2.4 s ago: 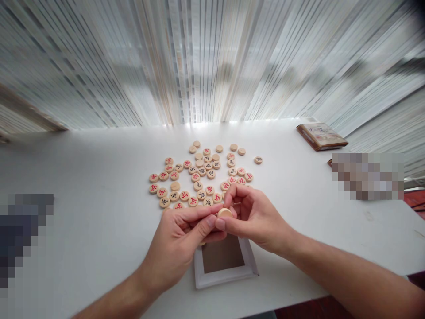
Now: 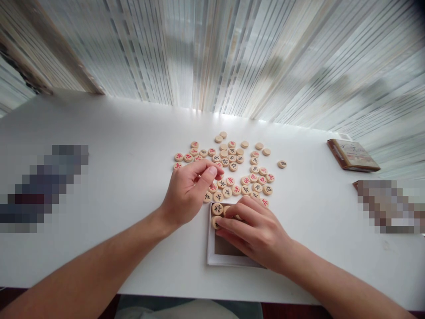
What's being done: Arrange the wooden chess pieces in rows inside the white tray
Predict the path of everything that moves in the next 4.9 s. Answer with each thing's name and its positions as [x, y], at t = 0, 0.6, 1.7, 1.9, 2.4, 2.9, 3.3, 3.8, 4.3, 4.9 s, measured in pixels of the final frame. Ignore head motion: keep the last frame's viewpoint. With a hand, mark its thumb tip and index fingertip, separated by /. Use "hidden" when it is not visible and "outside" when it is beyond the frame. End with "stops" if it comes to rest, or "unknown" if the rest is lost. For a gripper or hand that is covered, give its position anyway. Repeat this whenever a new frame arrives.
wooden chess piece with red horse character: [263, 172] [263, 172] [263, 172] [263, 172] [263, 172] [263, 172] [264, 169] [268, 166] [247, 196] [247, 196]
left hand: [214, 167]/[223, 177] [211, 163]/[219, 171] [206, 162]/[208, 169] [211, 168]/[212, 174] [197, 153]/[199, 157] [202, 160]/[202, 163] [204, 161]/[203, 165] [210, 164]/[210, 169] [245, 202]/[245, 193] [251, 203]/[250, 192]
right hand: [220, 226]/[217, 224] [231, 221]/[230, 214] [267, 167]/[262, 165] [267, 167]/[262, 167] [275, 160]/[269, 160] [283, 155]/[275, 156] [261, 169]/[260, 166] [264, 163]/[261, 161] [248, 205]/[245, 192] [251, 194]/[246, 195]

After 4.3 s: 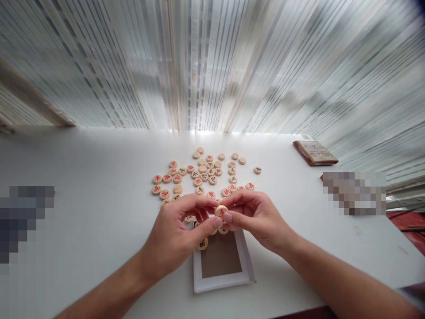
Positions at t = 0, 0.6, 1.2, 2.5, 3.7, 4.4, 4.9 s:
wooden chess piece with red horse character: [221, 213] [221, 212] [223, 215] [224, 218] [228, 226] [230, 230] [227, 222]
left hand: [221, 218]/[221, 209] [226, 219]/[225, 207] [222, 222]/[226, 208] [224, 228]/[227, 211] [227, 235]/[232, 224] [227, 236]/[235, 228] [235, 238]/[234, 214]
right hand: [223, 222]/[220, 208] [224, 210]/[221, 211] [225, 212]/[227, 214] [225, 219]/[228, 217] [225, 244]/[228, 226] [225, 252]/[231, 229] [225, 238]/[225, 226]

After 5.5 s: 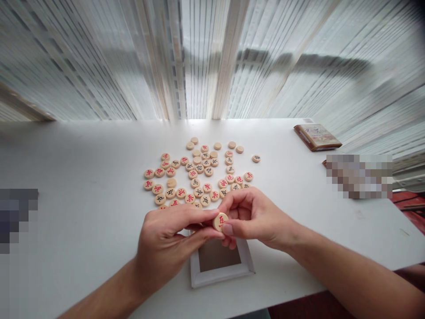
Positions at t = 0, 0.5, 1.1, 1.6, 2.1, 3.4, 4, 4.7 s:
wooden chess piece with red horse character: [220, 222] [216, 211] [215, 209] [214, 205] [215, 206] [212, 204] [217, 208] [210, 233]
left hand: [224, 234]/[227, 218] [215, 223]/[218, 204] [216, 221]/[217, 200] [214, 215]/[216, 197] [216, 215]/[217, 201] [215, 212]/[218, 198] [215, 212]/[219, 189] [189, 188]/[195, 189]
right hand: [221, 242]/[219, 224] [220, 217]/[210, 208] [219, 216]/[212, 206] [217, 209]/[209, 201] [217, 212]/[220, 213] [215, 212]/[211, 207] [215, 217]/[208, 207] [215, 235]/[205, 238]

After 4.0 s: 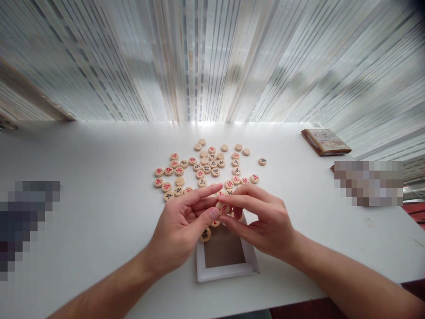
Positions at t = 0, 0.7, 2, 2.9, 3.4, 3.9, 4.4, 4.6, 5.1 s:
wooden chess piece with red horse character: [224, 206] [217, 230] stops
wooden chess piece with red horse character: [235, 157] [235, 157] [235, 157] [235, 157] [235, 157] [235, 157] [235, 157] [240, 161] [249, 164]
left hand: [224, 209]/[227, 187] [199, 185]/[205, 186] [204, 195]/[209, 198] [204, 196]/[209, 198] [184, 176]/[188, 177] [182, 175]/[184, 176] [187, 178]/[192, 182] [189, 181]/[193, 184] [194, 184]/[197, 188]
right hand: [223, 214]/[217, 203] [222, 232]/[213, 233] [218, 236]/[225, 242] [222, 235]/[225, 239] [261, 153]/[255, 157] [254, 156]/[251, 162] [243, 163]/[230, 155] [247, 163]/[234, 160] [247, 168]/[244, 161]

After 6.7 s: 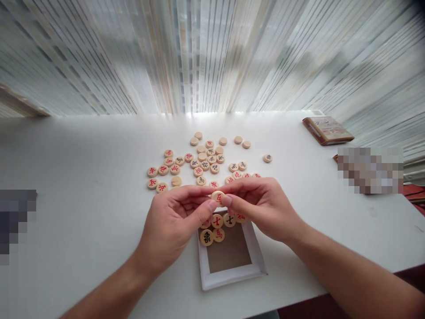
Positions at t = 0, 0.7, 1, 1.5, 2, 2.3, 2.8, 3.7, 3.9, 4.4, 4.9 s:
wooden chess piece with red horse character: [218, 198] [221, 201] [219, 198] [220, 202] [226, 210] [224, 211] [223, 206] [227, 213] [225, 209] [226, 213] [228, 212]
left hand: [224, 201]/[223, 191] [222, 209]/[225, 196] [223, 202]/[223, 190] [227, 216]/[220, 195] [226, 216]/[240, 210] [225, 217]/[231, 203] [217, 215]/[221, 201] [227, 222]/[232, 210] [220, 218]/[224, 206] [225, 219]/[230, 211] [222, 219]/[229, 211]
right hand: [216, 209]/[212, 196] [217, 211]/[221, 202] [218, 204]/[214, 192] [219, 226]/[215, 196] [220, 228]/[222, 210] [222, 215]/[221, 210] [222, 224]/[216, 198] [222, 216]/[225, 214] [225, 207]/[219, 203] [221, 222]/[224, 210] [224, 238]/[225, 207]

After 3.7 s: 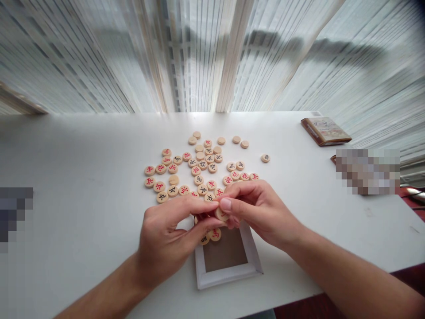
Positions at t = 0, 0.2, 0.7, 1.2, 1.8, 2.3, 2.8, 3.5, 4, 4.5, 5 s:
wooden chess piece with red horse character: [222, 212] [220, 208] [221, 212] [223, 211] [222, 210] [224, 212] [217, 202] [219, 202] [215, 199] [214, 200] [215, 203]
left hand: [222, 221]/[227, 208] [216, 217]/[219, 204] [221, 218]/[225, 209] [218, 217]/[223, 210] [218, 215]/[226, 210] [221, 218]/[229, 211] [213, 212]/[217, 196] [213, 211]/[220, 199] [218, 201]/[219, 190] [214, 201]/[209, 191] [224, 219]/[214, 195]
right hand: [217, 215]/[220, 212] [220, 205]/[214, 202] [216, 221]/[219, 208] [218, 236]/[220, 205] [219, 216]/[216, 206] [217, 232]/[219, 210] [220, 198]/[209, 204] [214, 220]/[216, 198] [211, 214]/[207, 191] [216, 209]/[208, 191] [217, 210]/[209, 198]

